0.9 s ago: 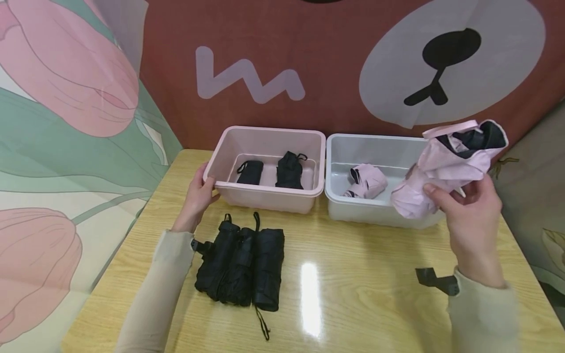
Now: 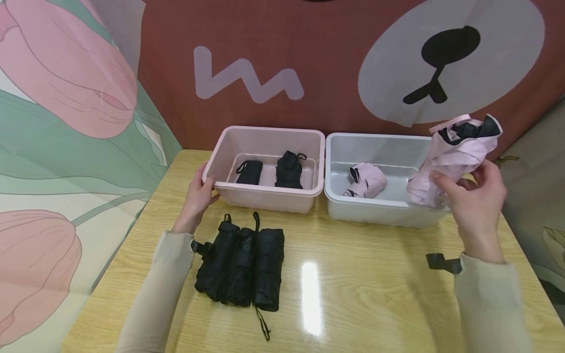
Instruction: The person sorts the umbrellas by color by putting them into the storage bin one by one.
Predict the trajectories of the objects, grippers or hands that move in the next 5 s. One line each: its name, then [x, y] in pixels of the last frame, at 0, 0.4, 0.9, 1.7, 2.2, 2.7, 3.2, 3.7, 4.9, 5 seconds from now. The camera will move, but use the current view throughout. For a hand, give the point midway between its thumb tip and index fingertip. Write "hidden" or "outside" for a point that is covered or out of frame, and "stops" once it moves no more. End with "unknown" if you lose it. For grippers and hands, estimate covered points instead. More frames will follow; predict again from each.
pink folded umbrella: [451, 162] [441, 162] [427, 168] [406, 185] stops
black folded umbrella: [268, 269] [268, 269] [268, 269] [268, 269] [268, 269] [268, 269] [268, 269] [268, 268] [281, 267] [281, 267]
right hand: [457, 164] [450, 160] [445, 162] [436, 167] [424, 161] [350, 203] [283, 234] [269, 248] [279, 254] [279, 254]

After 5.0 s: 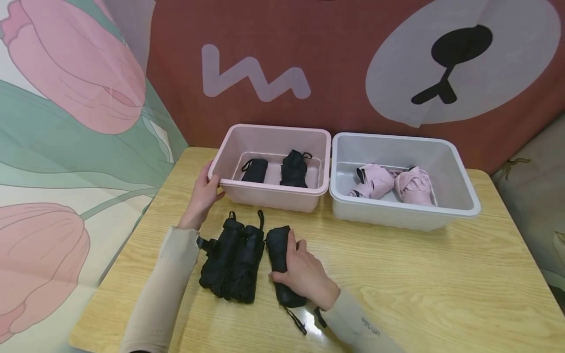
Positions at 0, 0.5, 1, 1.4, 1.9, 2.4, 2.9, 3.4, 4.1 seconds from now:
black folded umbrella: [284, 266] [286, 266] [286, 266] [287, 262] [290, 247] [299, 227] [319, 195] [329, 163] [314, 145]
right hand: [282, 253] [285, 251] [287, 250] [288, 246] [291, 238] [302, 222] [321, 197] [329, 160] [317, 142]

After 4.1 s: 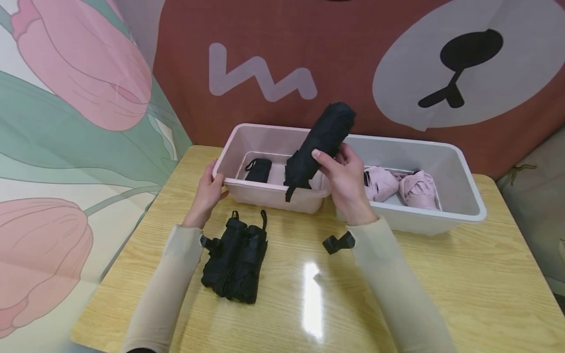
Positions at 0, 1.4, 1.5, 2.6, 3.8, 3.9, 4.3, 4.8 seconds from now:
black folded umbrella: [320, 146] [300, 153] [296, 154] [274, 167] stops
right hand: [324, 143] [301, 154] [299, 155] [295, 160] [246, 245] [245, 249] [248, 253] [260, 254]

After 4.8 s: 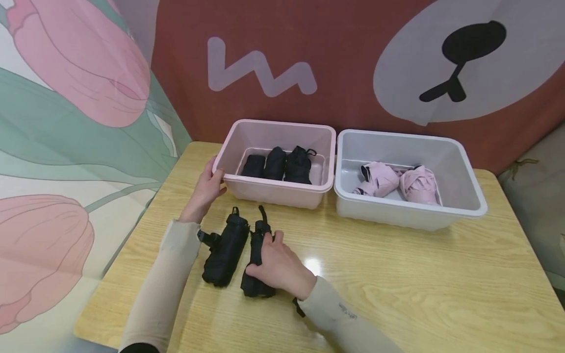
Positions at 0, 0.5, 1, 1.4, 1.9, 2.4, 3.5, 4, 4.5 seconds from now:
black folded umbrella: [258, 259] [261, 259] [265, 258] [266, 258] [268, 258] [269, 259] [288, 215] [305, 187] [329, 166]
right hand: [260, 250] [261, 246] [267, 249] [270, 248] [271, 248] [269, 247] [293, 211] [308, 185] [333, 163]

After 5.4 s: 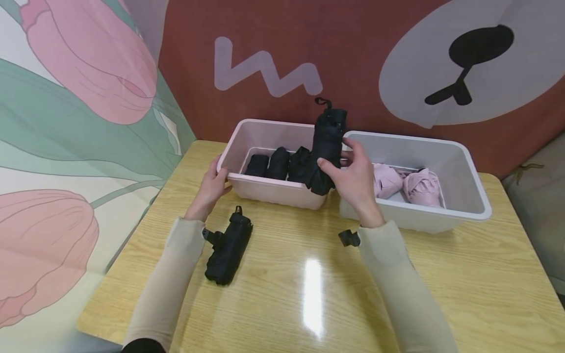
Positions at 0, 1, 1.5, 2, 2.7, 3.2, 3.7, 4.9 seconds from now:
black folded umbrella: [326, 152] [317, 168] stops
black folded umbrella: [230, 248] [230, 248] [230, 248] [230, 248] [229, 248] [233, 253] [247, 267] [266, 278]
right hand: [336, 148] [327, 158] [311, 167] [273, 206] [234, 255] [231, 254] [250, 268] [269, 277]

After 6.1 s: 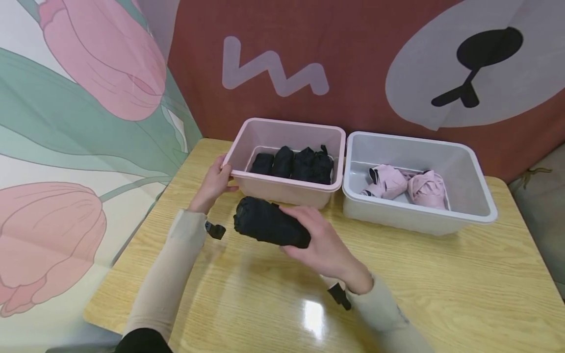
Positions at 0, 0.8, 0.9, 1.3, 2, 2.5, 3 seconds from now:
black folded umbrella: [273, 224] [299, 182] [302, 176] [315, 155] [317, 140] [312, 139] [302, 152]
right hand: [283, 229] [307, 188] [309, 184] [319, 161] [322, 140] [316, 138] [314, 150]

